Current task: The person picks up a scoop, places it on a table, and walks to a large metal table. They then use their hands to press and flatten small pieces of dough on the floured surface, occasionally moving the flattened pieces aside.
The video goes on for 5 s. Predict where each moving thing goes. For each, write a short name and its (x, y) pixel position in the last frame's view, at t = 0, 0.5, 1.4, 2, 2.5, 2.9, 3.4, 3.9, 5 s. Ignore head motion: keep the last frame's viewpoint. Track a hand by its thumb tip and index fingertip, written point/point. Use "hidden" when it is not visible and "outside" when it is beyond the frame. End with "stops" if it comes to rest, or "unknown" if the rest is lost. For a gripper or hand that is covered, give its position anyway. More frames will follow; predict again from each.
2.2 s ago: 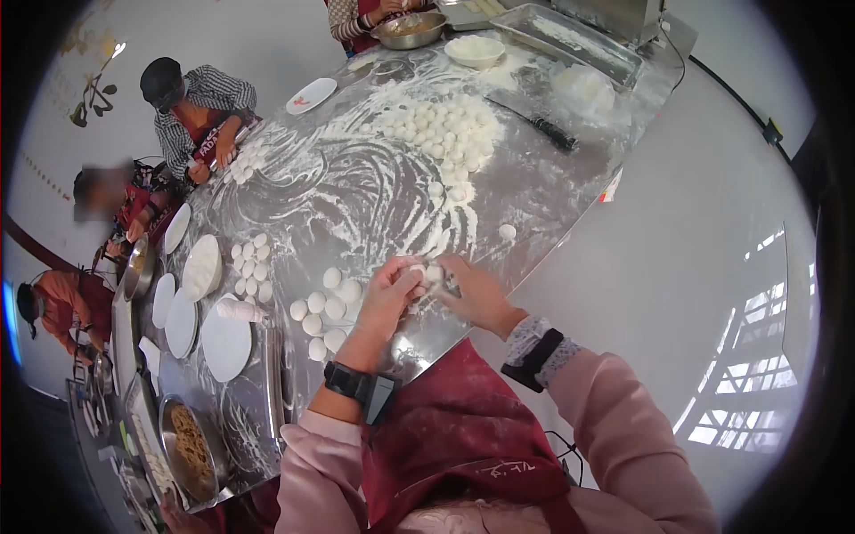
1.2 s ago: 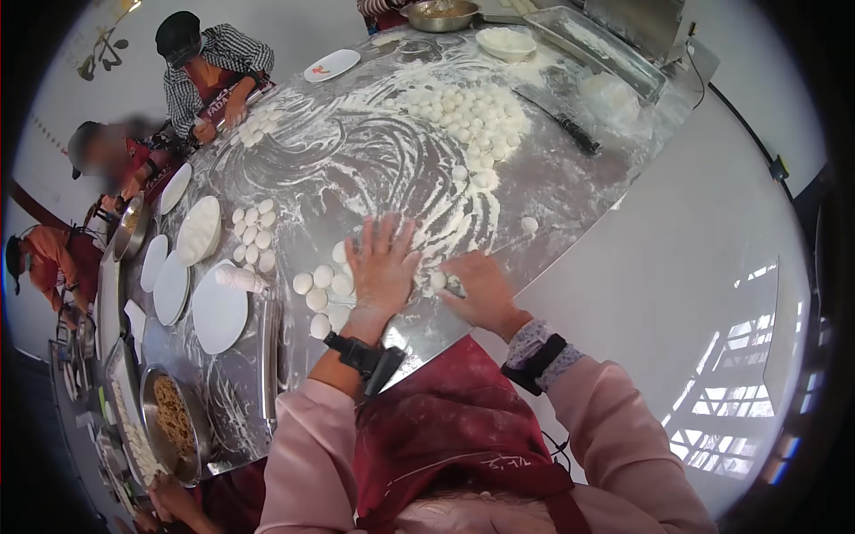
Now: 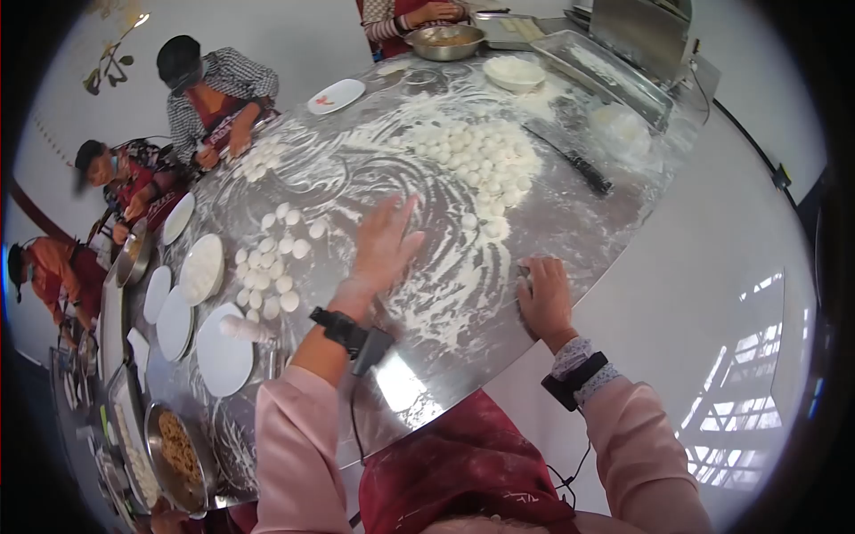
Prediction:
left hand: (419, 234)/(412, 197) (471, 293)/(488, 266) (348, 315)/(327, 280) (398, 319)/(402, 293) (401, 269)/(387, 235) (422, 337)/(411, 313) (328, 275)/(315, 253) (386, 262)/(379, 226) (345, 354)/(320, 324)

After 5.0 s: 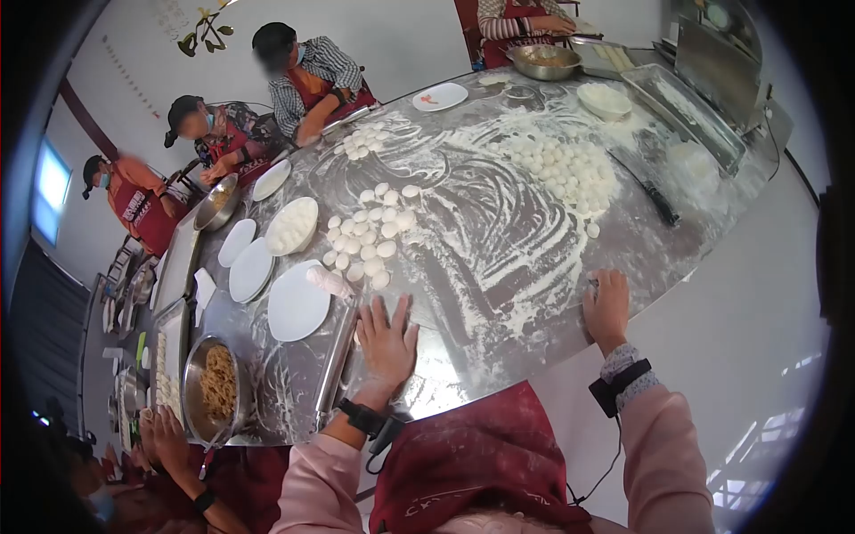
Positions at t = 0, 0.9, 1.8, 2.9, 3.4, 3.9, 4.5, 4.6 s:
small white dough piece: (592, 230) (592, 230) (592, 230) (592, 230) (592, 230) (497, 235) (464, 231) (460, 238)
left hand: (419, 322)/(403, 290) (431, 201)/(418, 181) (707, 229)/(696, 217) (662, 188)/(652, 179) (610, 246)/(591, 223) (499, 244)/(488, 234) (471, 244)/(459, 227) (468, 250)/(454, 233)
right hand: (590, 295)/(594, 278) (603, 286)/(601, 275) (724, 234)/(719, 239) (691, 164)/(682, 157) (670, 171)/(658, 158) (575, 160)/(563, 136) (505, 185)/(495, 172) (508, 191)/(498, 178)

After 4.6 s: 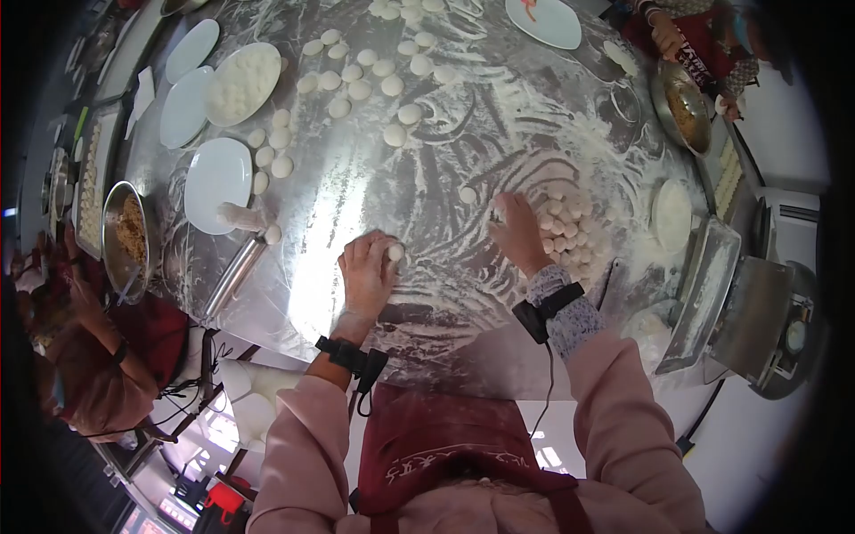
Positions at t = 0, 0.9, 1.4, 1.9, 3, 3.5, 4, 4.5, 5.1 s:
small white dough piece: (395, 252) (352, 245) (324, 241) stops
small white dough piece: hidden (416, 232) (384, 227) (350, 221) stops
small white dough piece: hidden hidden (491, 205) hidden (375, 230) stops
small white dough piece: hidden hidden hidden hidden hidden hidden (464, 235) (380, 251) (380, 251)
left hand: (395, 265)/(394, 243) (373, 215)/(375, 183) (459, 218)/(466, 183) (459, 206)/(465, 167) (433, 209)/(441, 174) (478, 213)/(492, 182) unknown
right hand: (490, 224)/(496, 200) (420, 251)/(417, 224) (488, 244)/(489, 219) (483, 239)/(492, 214) (464, 242)/(461, 221) (519, 252)/(523, 229) (461, 249)/(464, 228) (472, 267)/(474, 247) (458, 265)/(465, 240)

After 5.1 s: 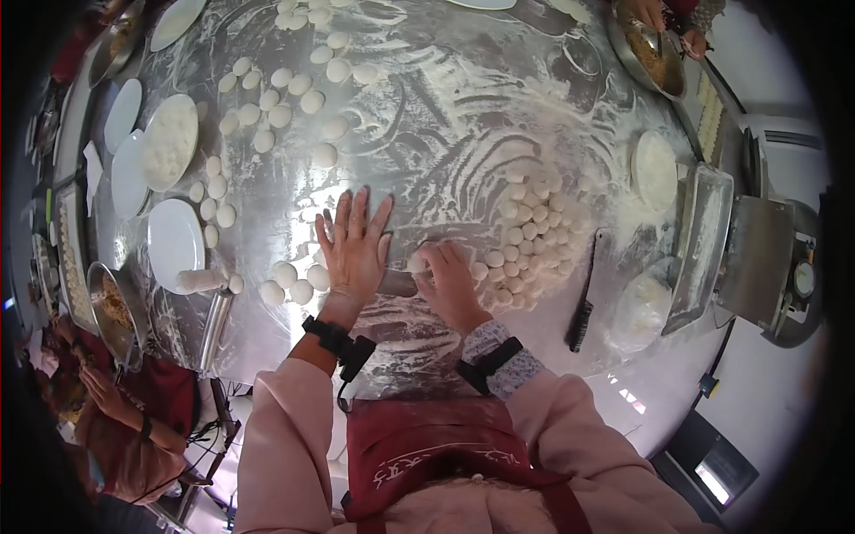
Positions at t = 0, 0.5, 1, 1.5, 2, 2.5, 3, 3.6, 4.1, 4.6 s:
small white dough piece: (418, 263) (388, 259) (354, 254) stops
small white dough piece: hidden (455, 264) (414, 263) (373, 263) (334, 262) stops
small white dough piece: hidden hidden hidden (437, 254) (402, 250) (366, 246) stops
small white dough piece: hidden hidden hidden hidden (491, 264) (446, 259) (397, 253) stops
left hand: (390, 235)/(393, 199) (433, 239)/(440, 205) (469, 242)/(481, 208) (416, 231)/(423, 193) (451, 230)/(461, 195) (485, 252)/(497, 218) (464, 241)/(474, 204) (468, 240)/(478, 203) (438, 228)/(448, 195) (488, 250)/(498, 216)
right hand: (420, 279)/(420, 253) (457, 276)/(456, 257) (489, 270)/(495, 247) (446, 256)/(450, 241) (478, 282)/(485, 264) (506, 269)/(515, 254) (492, 260)/(505, 238) (478, 281)/(487, 262) (456, 291)/(463, 274) (494, 282)/(499, 268)

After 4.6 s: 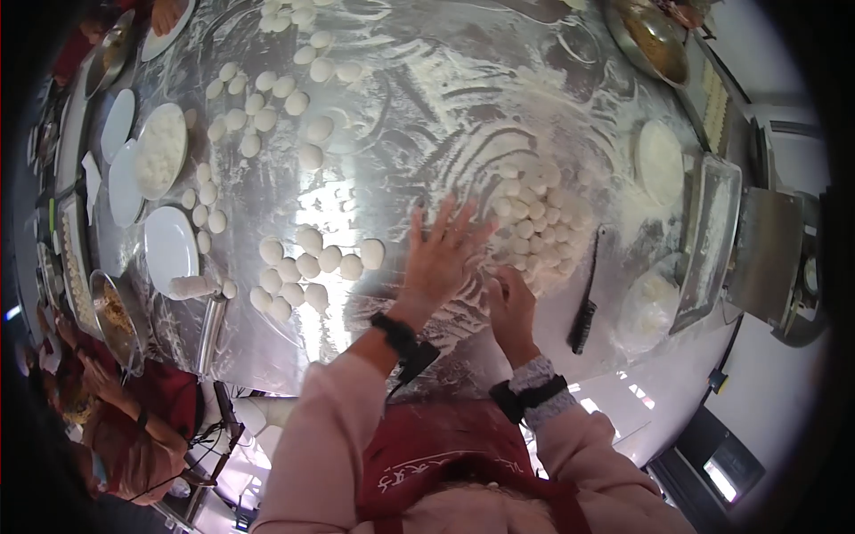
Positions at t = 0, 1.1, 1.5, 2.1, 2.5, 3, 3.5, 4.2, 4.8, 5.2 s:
small white dough piece: hidden hidden hidden (517, 264) (409, 271) (344, 259) (321, 265) (283, 276) stops
small white dough piece: hidden hidden hidden hidden hidden hidden (397, 248) (352, 262) (314, 274) (314, 274)
small white dough piece: hidden hidden hidden hidden hidden hidden hidden (400, 249) (368, 260) (346, 267)
left hand: (481, 251)/(490, 215) (404, 126)/(398, 76) (466, 219)/(487, 193) (414, 262)/(420, 239) (371, 228)/(359, 193) (363, 220)/(355, 181) (374, 230)/(376, 193) (396, 218)/(396, 178) (389, 221)/(386, 181) (463, 221)/(469, 182)
right hand: (488, 284)/(493, 270) (506, 160)/(540, 126) (479, 241)/(494, 207) (463, 274)/(471, 247) (414, 279)/(413, 253) (390, 274)/(389, 254) (403, 259)/(405, 234) (408, 257)/(409, 236) (431, 228)/(431, 207) (498, 278)/(507, 254)

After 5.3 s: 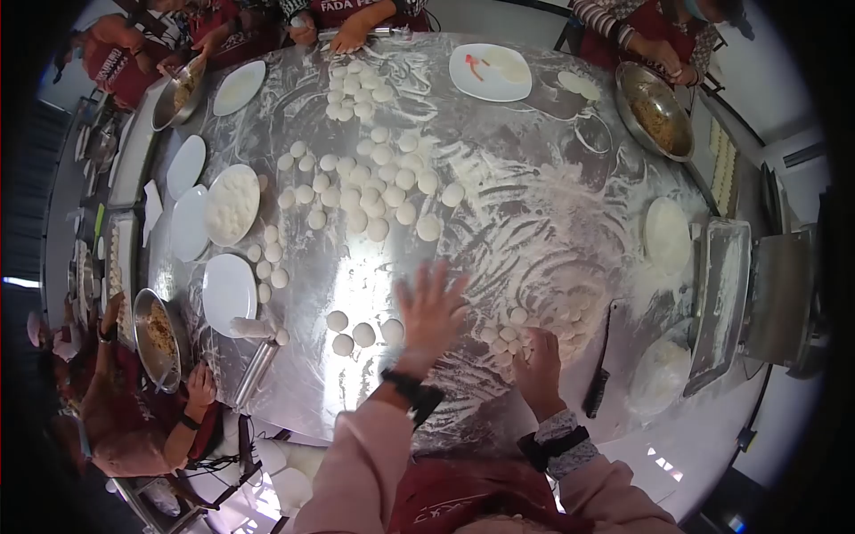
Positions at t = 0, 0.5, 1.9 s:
left hand: (466, 310)/(464, 278) (476, 345)/(464, 309) (752, 446)/(746, 445)
right hand: (522, 352)/(528, 332) (648, 381)/(676, 352) (706, 491)/(706, 487)

